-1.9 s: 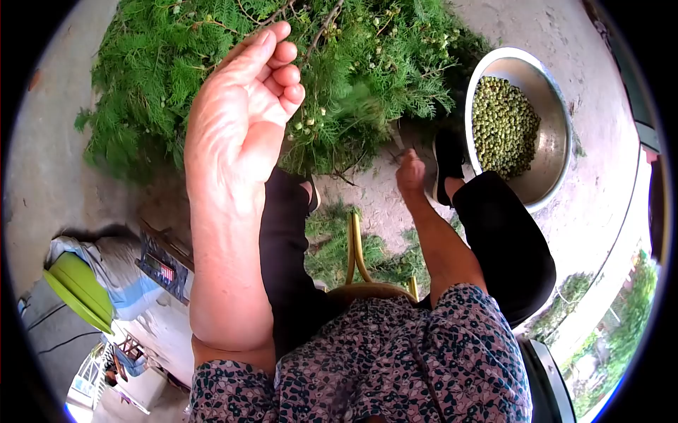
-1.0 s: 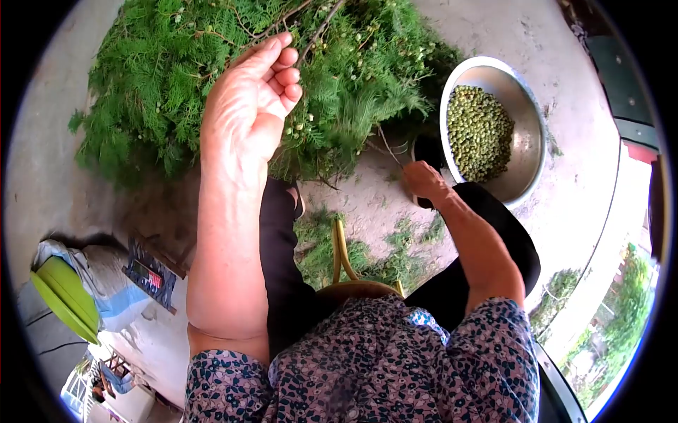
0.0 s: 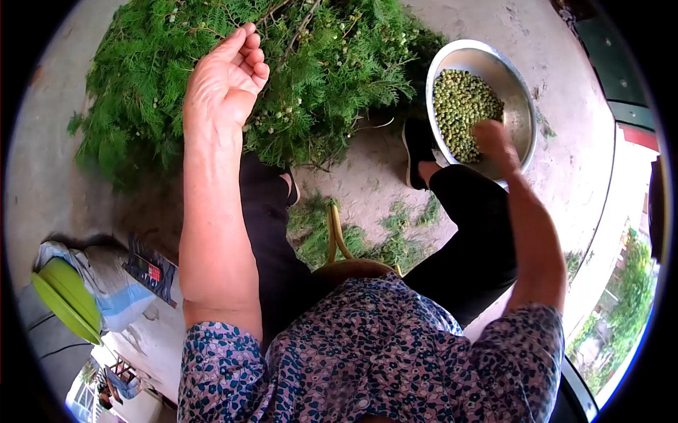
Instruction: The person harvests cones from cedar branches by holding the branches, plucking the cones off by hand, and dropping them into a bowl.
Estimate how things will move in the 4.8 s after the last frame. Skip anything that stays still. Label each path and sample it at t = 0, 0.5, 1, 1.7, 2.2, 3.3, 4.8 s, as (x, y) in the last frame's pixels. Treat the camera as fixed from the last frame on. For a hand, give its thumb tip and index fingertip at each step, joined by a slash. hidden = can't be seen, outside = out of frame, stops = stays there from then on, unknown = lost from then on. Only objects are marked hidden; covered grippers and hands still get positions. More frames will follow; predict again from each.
forked cedar branch with long bare twigs: (350, 114) (349, 96) (325, 45) outside outside outside (284, 38)
left hand: (241, 30)/(251, 29) (228, 35)/(242, 30) (203, 43)/(215, 38) (189, 45)/(196, 42) (281, 18)/(309, 9) (148, 57)/(141, 52) outside/(264, 6)
right hand: (473, 138)/(473, 137) (351, 125)/(351, 121) (350, 72)/(353, 64) outside outside (457, 1)/outside (365, 12)/(350, 17)

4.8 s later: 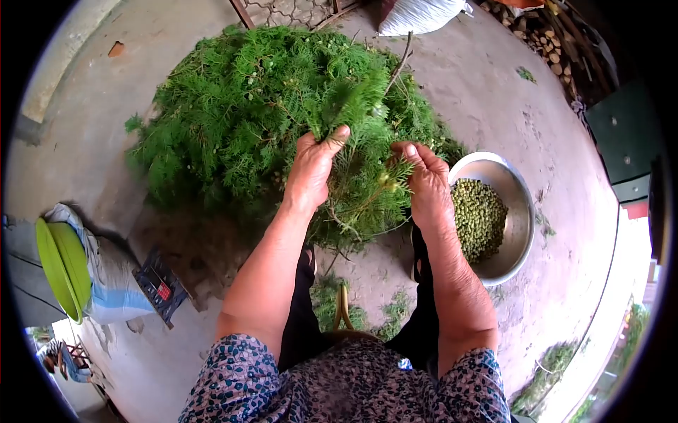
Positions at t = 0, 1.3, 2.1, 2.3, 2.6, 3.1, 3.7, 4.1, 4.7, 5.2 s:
forked cedar branch with long bare twigs: (358, 164) (381, 172) (371, 178) (368, 171) (369, 168) (372, 166) (341, 164) (349, 158) (355, 163) (364, 165)
handful of green cedar cones: hidden (448, 137) (454, 130) hidden hidden hidden (452, 156) (403, 178) (383, 197) (400, 185)
left hand: (349, 125)/(343, 125) (363, 149)/(367, 149) (362, 150)/(360, 146) (364, 144)/(362, 141) (364, 156)/(367, 147) (364, 168)/(364, 163) (304, 121)/(321, 120) (332, 120)/(333, 120) (359, 143)/(367, 146) (374, 152)/(373, 144)
right hand: (405, 150)/(395, 149) (454, 125)/(448, 127) (471, 115)/(463, 119) (428, 153)/(421, 150) (391, 154)/(383, 144) (380, 153)/(384, 147) (469, 134)/(456, 139) (403, 149)/(391, 149) (362, 182)/(365, 164) (392, 162)/(401, 161)

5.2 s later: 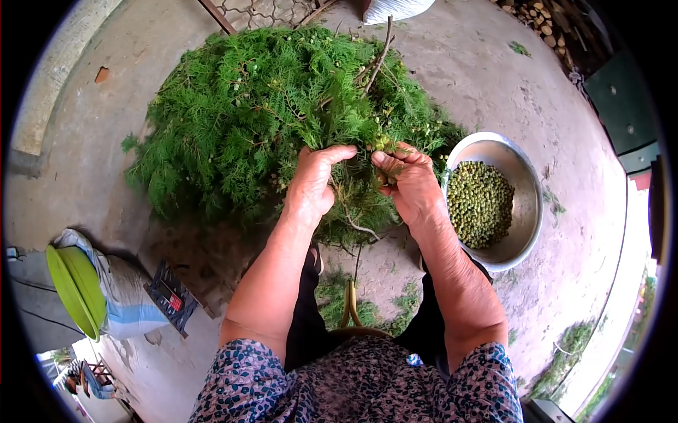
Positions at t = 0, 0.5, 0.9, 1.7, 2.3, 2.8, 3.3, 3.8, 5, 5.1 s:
forked cedar branch with long bare twigs: (346, 161) (348, 163) (345, 163) (355, 165) (353, 166) (354, 168) (355, 169) (355, 165) (323, 182) (320, 183)
handful of green cedar cones: (387, 178) (386, 174) (386, 175) (387, 178) (389, 181) (389, 184) (391, 185) (391, 177) (454, 169) (470, 172)
left hand: (355, 146)/(354, 137) (363, 152)/(360, 141) (358, 152)/(351, 143) (361, 159)/(355, 149) (364, 161)/(359, 150) (368, 159)/(352, 148) (370, 161)/(364, 150) (364, 155)/(362, 150) (302, 134)/(312, 135) (299, 134)/(302, 140)
right hand: (376, 154)/(386, 152) (367, 158)/(374, 149) (383, 148)/(380, 138) (375, 149)/(369, 153) (379, 146)/(374, 155) (382, 145)/(379, 162) (387, 144)/(382, 162) (398, 139)/(384, 150) (455, 145)/(448, 142) (468, 150)/(463, 145)

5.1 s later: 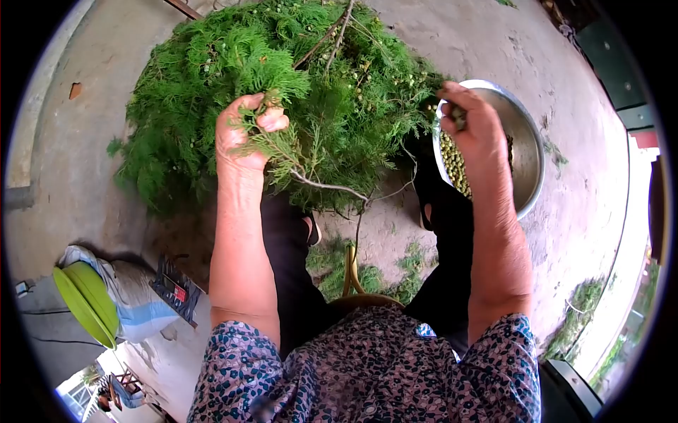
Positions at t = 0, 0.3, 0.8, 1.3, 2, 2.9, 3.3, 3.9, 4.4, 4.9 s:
forked cedar branch with long bare twigs: (286, 143) (280, 146) (298, 129) (309, 145) (457, 162) (485, 266) (592, 279) (626, 303) hidden hidden
left hand: (255, 95)/(260, 100) (246, 94)/(256, 99) (253, 83)/(259, 84) (246, 99)/(253, 97) (324, 150)/(319, 146) (401, 115)/(410, 100) (468, 148)/(466, 132) (423, 184)/(419, 176) (415, 190)/(415, 185) (318, 149)/(323, 142)
right hand: (450, 89)/(445, 85) (517, 120)/(516, 110) (419, 188)/(420, 154) (446, 163)/(440, 143) (539, 243)/(540, 222) (474, 305)/(486, 296) (568, 300)/(567, 299) (616, 345)/(617, 342) (576, 314)/(579, 309) (560, 193)/(553, 184)

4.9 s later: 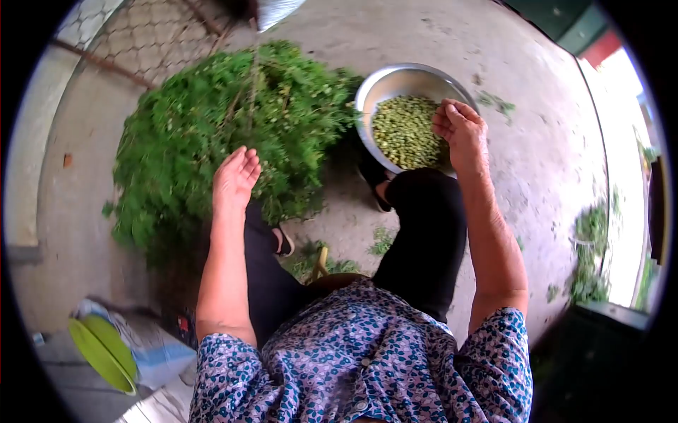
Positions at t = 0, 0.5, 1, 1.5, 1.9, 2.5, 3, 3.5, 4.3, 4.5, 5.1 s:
thick-stemmed cedar branch with cones: hidden (319, 119) (319, 119) (316, 116) (300, 110) (240, 87) (227, 84) (212, 109) (209, 102) (208, 98) (192, 104)
thin forked cedar branch with sparse foliage: hidden hidden hidden hidden hidden hidden hidden (233, 94) (259, 88) (249, 80) (227, 43)
left hand: (240, 152)/(244, 148) (171, 156)/(175, 154) (181, 143)/(185, 139) (198, 133)/(202, 128) (190, 137)/(192, 134) (181, 144)/(183, 141) (238, 121)/(241, 130) (245, 147)/(245, 126) (194, 150)/(203, 134) (192, 146)/(201, 127) (176, 156)/(186, 133)
right hand: (450, 105)/(442, 102) (297, 149)/(294, 149) (326, 118)/(327, 115) (309, 133)/(306, 130) (288, 108)/(284, 104) (229, 49)/(222, 44) (181, 66)/(172, 64) (184, 82)/(181, 79) (286, 118)/(291, 110) (271, 101)/(278, 98) (252, 46)/(264, 45)

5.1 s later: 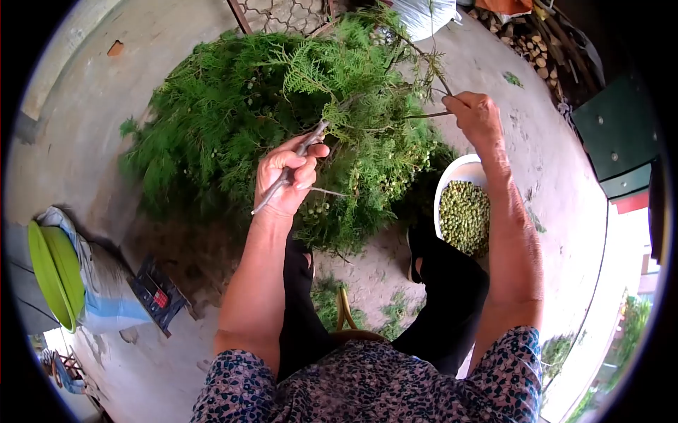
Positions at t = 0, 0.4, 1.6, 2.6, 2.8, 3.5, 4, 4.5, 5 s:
thick-stemmed cedar branch with cones: (337, 100) (310, 101) (351, 232) (380, 240) (386, 248) (396, 268) (392, 260) (395, 262) (397, 263)
thin forked cedar branch with sparse foliage: (418, 69) (446, 41) hidden hidden hidden hidden hidden hidden hidden
left hand: (298, 158)/(321, 134) (283, 150)/(298, 129) (314, 219)/(323, 209) (374, 247)/(366, 244) (382, 254)/(376, 251) (391, 256)/(380, 266) (393, 261)/(390, 261) (398, 268)/(397, 251) (399, 274)/(396, 251)
right hand: (447, 100)/(451, 104) (503, 59)/(507, 72) (395, 282)/(380, 282) (369, 285)/(364, 290) (370, 292)/(367, 299) (418, 290)/(420, 282) (392, 282)/(399, 274) (397, 286)/(397, 277) (420, 279)/(413, 273)

